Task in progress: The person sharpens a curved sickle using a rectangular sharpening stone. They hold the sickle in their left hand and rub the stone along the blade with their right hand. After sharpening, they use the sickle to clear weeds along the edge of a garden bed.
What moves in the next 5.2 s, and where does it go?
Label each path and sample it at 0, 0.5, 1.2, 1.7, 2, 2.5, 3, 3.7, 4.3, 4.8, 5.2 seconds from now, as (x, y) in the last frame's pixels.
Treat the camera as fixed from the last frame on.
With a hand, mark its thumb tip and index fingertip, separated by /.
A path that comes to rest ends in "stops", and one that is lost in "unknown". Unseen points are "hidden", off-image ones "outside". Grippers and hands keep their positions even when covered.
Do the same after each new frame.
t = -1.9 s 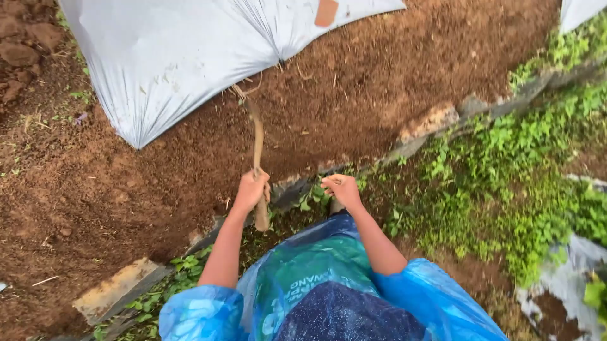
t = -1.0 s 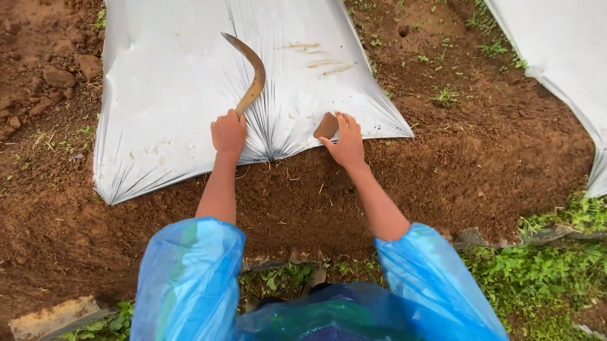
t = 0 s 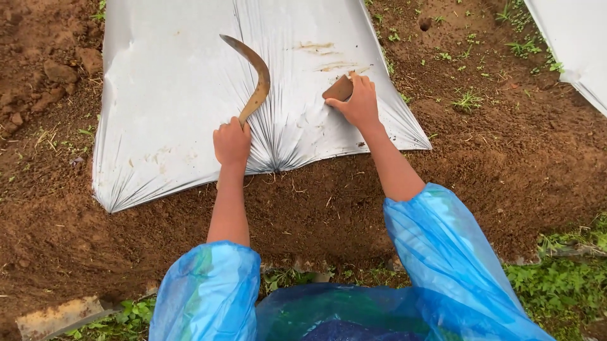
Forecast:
curved sickle with wooden handle: (249, 109) (251, 110) (250, 109) (252, 110) (252, 110) (251, 108) (234, 125) (196, 82) (178, 96) (175, 74) (180, 57)
brown rectangular sharpening stone: (340, 90) (354, 88) (351, 71) (342, 42) (332, 62) (333, 98) stops
left hand: (246, 124)/(240, 133) (245, 125)/(240, 134) (246, 125)/(240, 133) (248, 123)/(242, 132) (248, 123)/(243, 133) (248, 122)/(242, 132) (221, 127)/(222, 131) (198, 137)/(188, 126) stops
right hand: (327, 100)/(349, 75) (345, 97)/(354, 83) (343, 75)/(353, 63) (334, 44)/(344, 32) (325, 69)/(332, 53) (293, 145)/(297, 131) (254, 173)/(259, 157) (228, 101)/(234, 94) (212, 114)/(209, 118) (207, 96)/(205, 95) (218, 77)/(218, 82)

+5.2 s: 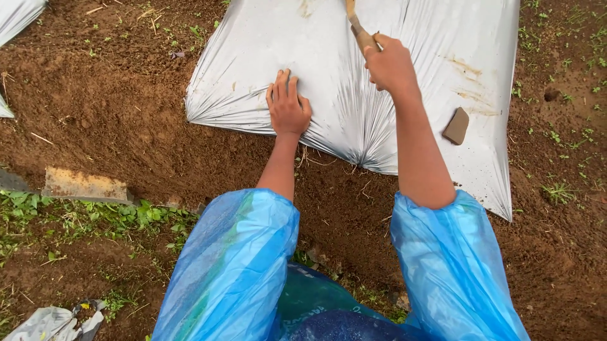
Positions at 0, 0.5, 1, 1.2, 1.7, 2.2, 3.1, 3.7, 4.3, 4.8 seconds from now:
curved sickle with wooden handle: (351, 11) (284, 58) (297, 39) (279, 42) (304, 36) (288, 66) (309, 73) (368, 170) (352, 186) (315, 236)
left hand: (301, 97)/(298, 79) (302, 98)/(297, 78) (300, 97)/(298, 79) (301, 98)/(298, 79) (301, 99)/(299, 79) (299, 98)/(298, 81) (297, 99)/(301, 86) (304, 97)/(302, 86) (349, 207)/(355, 209) (318, 266)/(308, 268)
right hand: (373, 50)/(367, 54) (324, 71)/(319, 64) (335, 56)/(330, 51) (313, 61)/(308, 56) (344, 52)/(341, 49) (331, 82)/(327, 74) (352, 91)/(353, 85) (379, 222)/(359, 222) (381, 214)/(380, 216) (433, 137)/(465, 109)

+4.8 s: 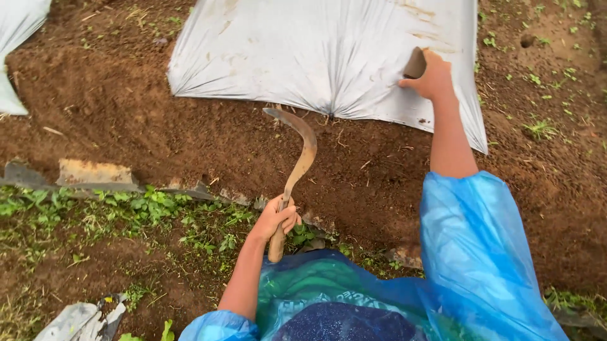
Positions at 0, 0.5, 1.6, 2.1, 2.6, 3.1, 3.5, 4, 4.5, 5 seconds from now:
curved sickle with wooden handle: (292, 180) (271, 202) (240, 248) (215, 231) (200, 223) (182, 207) (205, 201) (270, 211) (350, 250) (429, 293)
brown rectangular sharpening stone: (415, 64) (347, 142) (301, 216) (283, 223) (268, 228) (263, 236) (298, 267) (343, 303) (392, 337) outside
left hand: (298, 207)/(289, 209) (273, 224)/(269, 234) (222, 272)/(239, 262) (183, 237)/(197, 244) (209, 234)/(204, 214) (195, 217)/(176, 200) (215, 216)/(202, 201) (268, 227)/(274, 216) (350, 264)/(352, 253) (427, 307)/(429, 291)
right hand: (397, 81)/(424, 51) (368, 137)/(345, 127) (287, 216)/(297, 205) (270, 222)/(276, 216) (253, 228)/(264, 218) (280, 238)/(265, 222) (319, 273)/(305, 252) (358, 306)/(354, 291) outside/(409, 334) outside

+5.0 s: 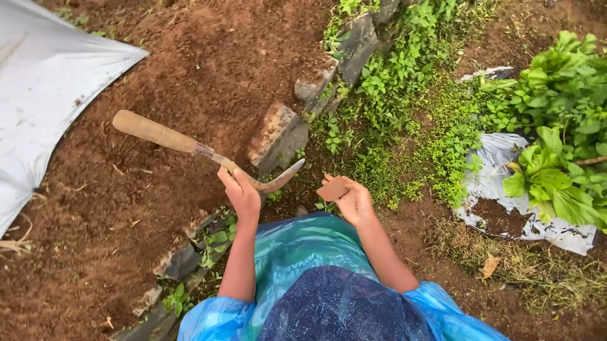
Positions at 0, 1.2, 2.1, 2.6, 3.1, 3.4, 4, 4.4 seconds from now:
curved sickle with wooden handle: (225, 163) (289, 97) (368, 30) (368, 28) (348, 32) (341, 25) (343, 17) (348, 6)
brown rectangular sharpening stone: (333, 189) (379, 156) (393, 84) (394, 76) (373, 77) (365, 76) (371, 58) (398, 37)
left hand: (233, 170)/(229, 161) (295, 106)/(298, 108) (371, 44)/(367, 42) (372, 41)/(366, 38) (351, 43)/(349, 41) (341, 38)/(340, 36) (346, 29)/(339, 24) (352, 16)/(343, 10)
right hand: (342, 184)/(340, 175) (389, 153)/(387, 145) (384, 103)/(394, 64) (381, 92)/(396, 62) (361, 93)/(374, 60) (354, 94)/(363, 61) (363, 75)/(372, 44) (387, 54)/(398, 16)

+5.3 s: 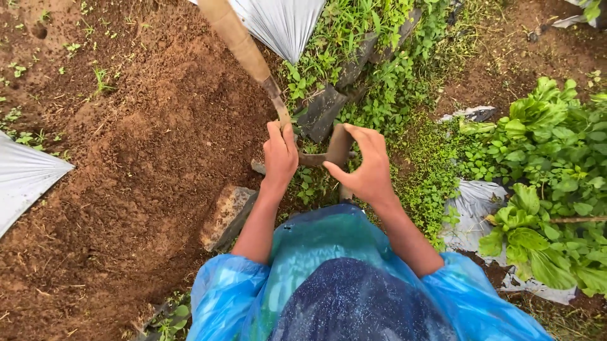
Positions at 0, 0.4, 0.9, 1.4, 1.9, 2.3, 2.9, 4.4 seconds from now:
curved sickle with wooden handle: (283, 112) (285, 118) (306, 118) (302, 119) (302, 121) (299, 120) (301, 121) (312, 121)
brown rectangular sharpening stone: (339, 147) (333, 175) (327, 174) (322, 172) (320, 173) (323, 166) (317, 179) (329, 174)
left hand: (288, 127)/(288, 126) (287, 132)/(287, 127) (304, 134)/(304, 127) (299, 135)/(301, 130) (301, 135)/(302, 131) (296, 136)/(300, 132) (299, 138)/(301, 136) (310, 138)/(310, 135)
right hand: (326, 164)/(346, 126) (319, 189)/(332, 156) (314, 187)/(328, 155) (311, 186)/(324, 156) (309, 189)/(321, 159) (313, 179)/(327, 148) (309, 193)/(319, 163) (320, 191)/(330, 159)

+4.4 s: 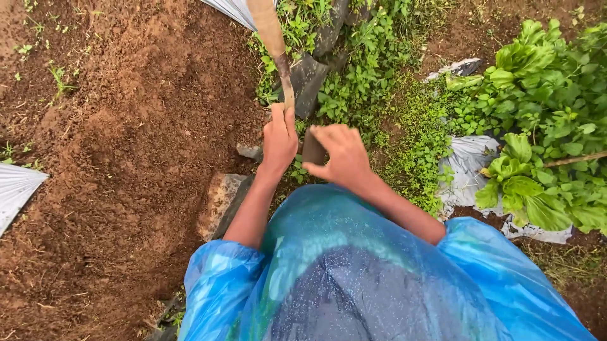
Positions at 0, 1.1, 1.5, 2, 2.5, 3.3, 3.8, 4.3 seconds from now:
curved sickle with wooden handle: (288, 93) (290, 93) (285, 93) (288, 96) (290, 92) (292, 94) (283, 99) (306, 104)
brown rectangular sharpening stone: (314, 147) (323, 147) (318, 150) (318, 146) (319, 145) (319, 152) (351, 142) (367, 128)
left hand: (288, 111)/(289, 109) (288, 111)/(289, 108) (287, 111)/(290, 108) (287, 111)/(291, 109) (289, 108)/(293, 108) (287, 109)/(294, 111) (285, 114)/(288, 116) (308, 124)/(308, 117)
right hand: (306, 165)/(312, 131) (313, 162)/(321, 129) (307, 167)/(316, 136) (309, 164)/(316, 129) (311, 160)/(317, 127) (309, 171)/(317, 136) (338, 155)/(347, 127) (383, 132)/(371, 120)

